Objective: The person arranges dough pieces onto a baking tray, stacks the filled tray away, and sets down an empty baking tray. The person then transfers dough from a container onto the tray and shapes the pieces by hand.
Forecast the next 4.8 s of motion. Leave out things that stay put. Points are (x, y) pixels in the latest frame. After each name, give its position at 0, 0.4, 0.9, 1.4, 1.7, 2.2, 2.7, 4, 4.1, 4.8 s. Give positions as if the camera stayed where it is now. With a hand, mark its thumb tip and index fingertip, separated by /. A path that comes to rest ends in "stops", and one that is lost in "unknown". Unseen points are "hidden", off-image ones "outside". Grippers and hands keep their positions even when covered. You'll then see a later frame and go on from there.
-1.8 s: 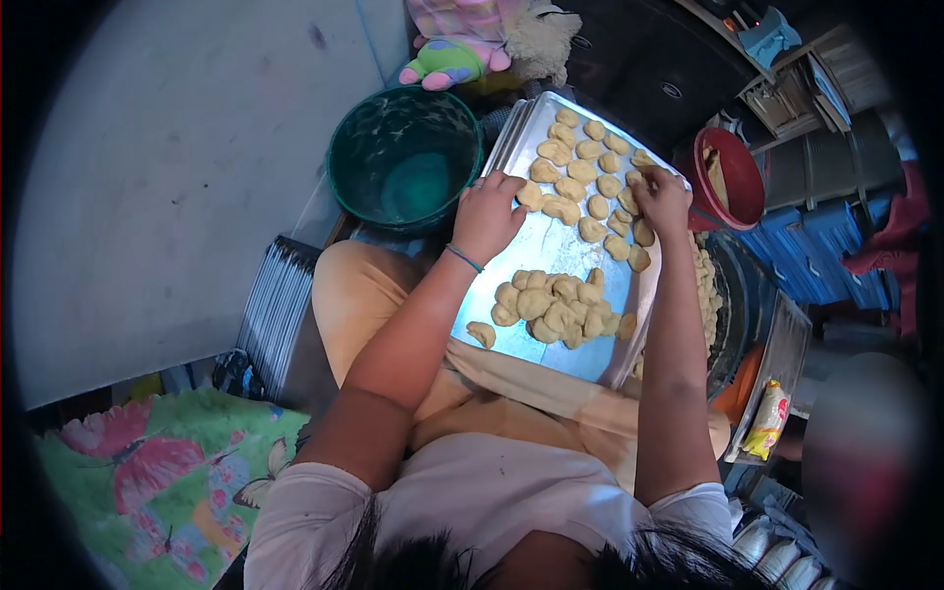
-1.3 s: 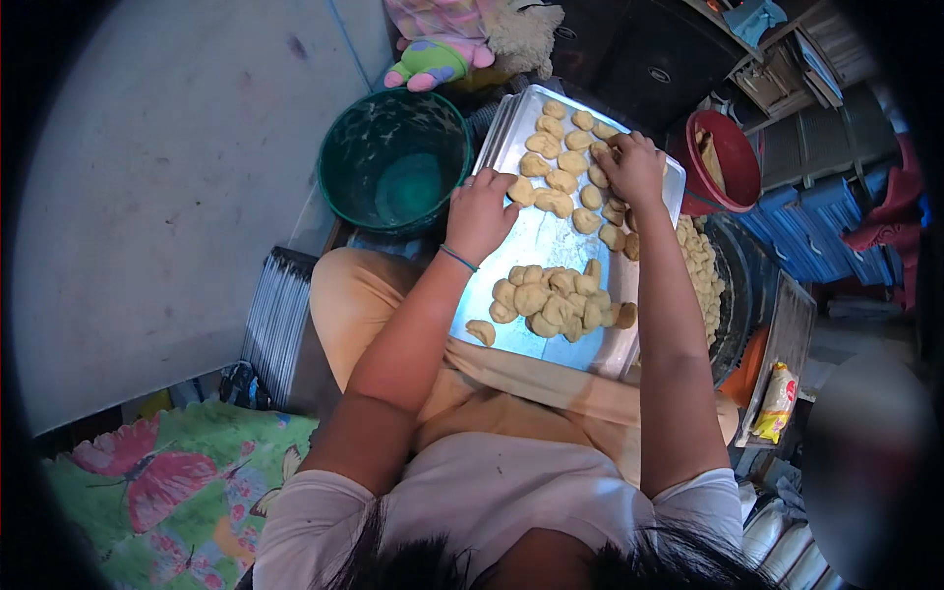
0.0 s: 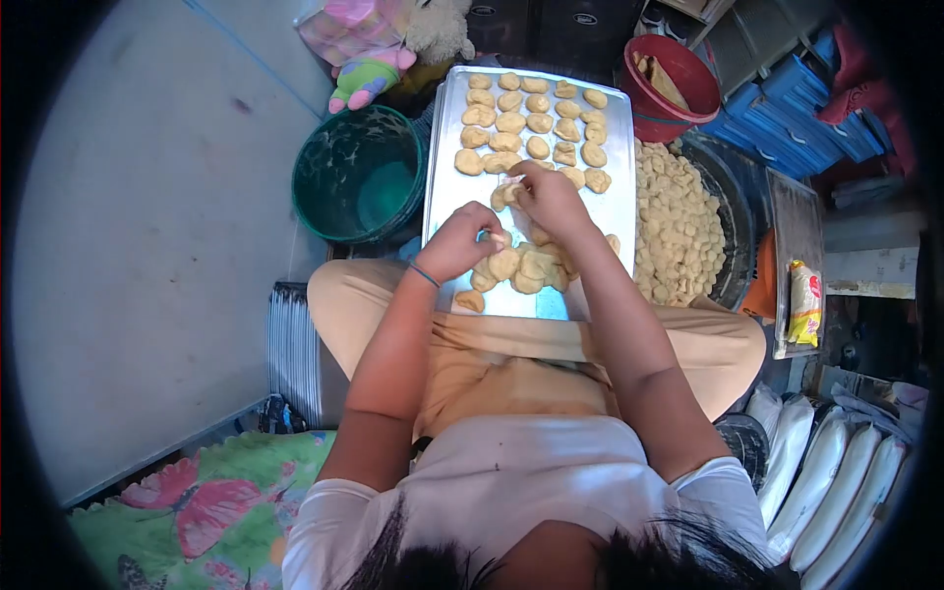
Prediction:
dough piece: (499, 239) (468, 185) stops
dough piece: hidden (533, 212) (555, 205) (570, 197) stops
dough piece: hidden hidden (575, 214) (600, 205) stops
dough piece: hidden hidden hidden hidden hidden (593, 252) hidden (601, 268) (599, 254) (603, 228)
left hand: (498, 235)/(494, 225) (465, 190)/(465, 168) (528, 204)/(541, 188) (562, 204)/(568, 191) (499, 232)/(497, 212) (467, 195)/(463, 182) (480, 221)/(482, 212) (559, 233)/(563, 218) (566, 237)/(568, 221) (474, 282)/(473, 261)
right hand: (518, 188)/(515, 177) (540, 215)/(536, 194) (567, 217)/(577, 201) (607, 212)/(611, 200) (574, 244)/(570, 230) (486, 219)/(490, 205) (520, 216)/(526, 199) (603, 274)/(600, 253) (602, 257)/(607, 240) (613, 251)/(620, 229)

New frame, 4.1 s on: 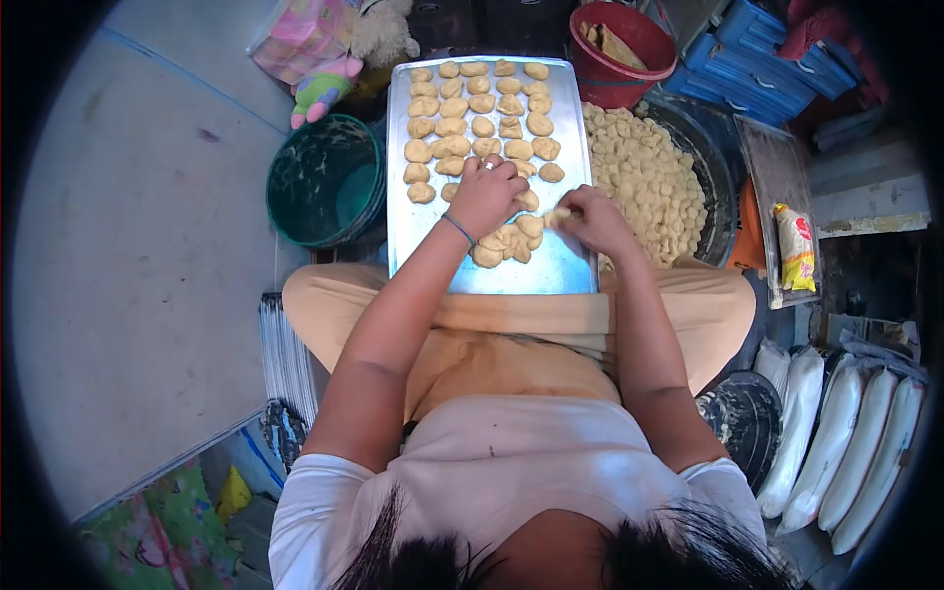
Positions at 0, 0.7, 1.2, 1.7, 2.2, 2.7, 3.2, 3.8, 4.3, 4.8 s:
dough piece: (556, 218) (558, 193) stops
dough piece: hidden (424, 257) (414, 229) (415, 221) (434, 222) stops
dough piece: hidden (577, 204) (508, 196) hidden hidden hidden hidden hidden hidden hidden
left hand: (520, 207)/(520, 191) (433, 263)/(430, 243) (419, 234)/(416, 221) (423, 223)/(416, 198) (431, 210)/(421, 183) (458, 222)/(457, 211) (480, 223)/(485, 207) (517, 227)/(520, 202) (511, 219)/(523, 203) (560, 81)/(542, 69)
right hand: (559, 221)/(563, 204) (569, 213)/(574, 191) (507, 203)/(510, 186) (476, 230)/(481, 213) (461, 227)/(464, 208) (485, 221)/(494, 206) (508, 238)/(516, 225) (536, 225)/(544, 202) (565, 219)/(574, 203) (581, 189)/(586, 180)

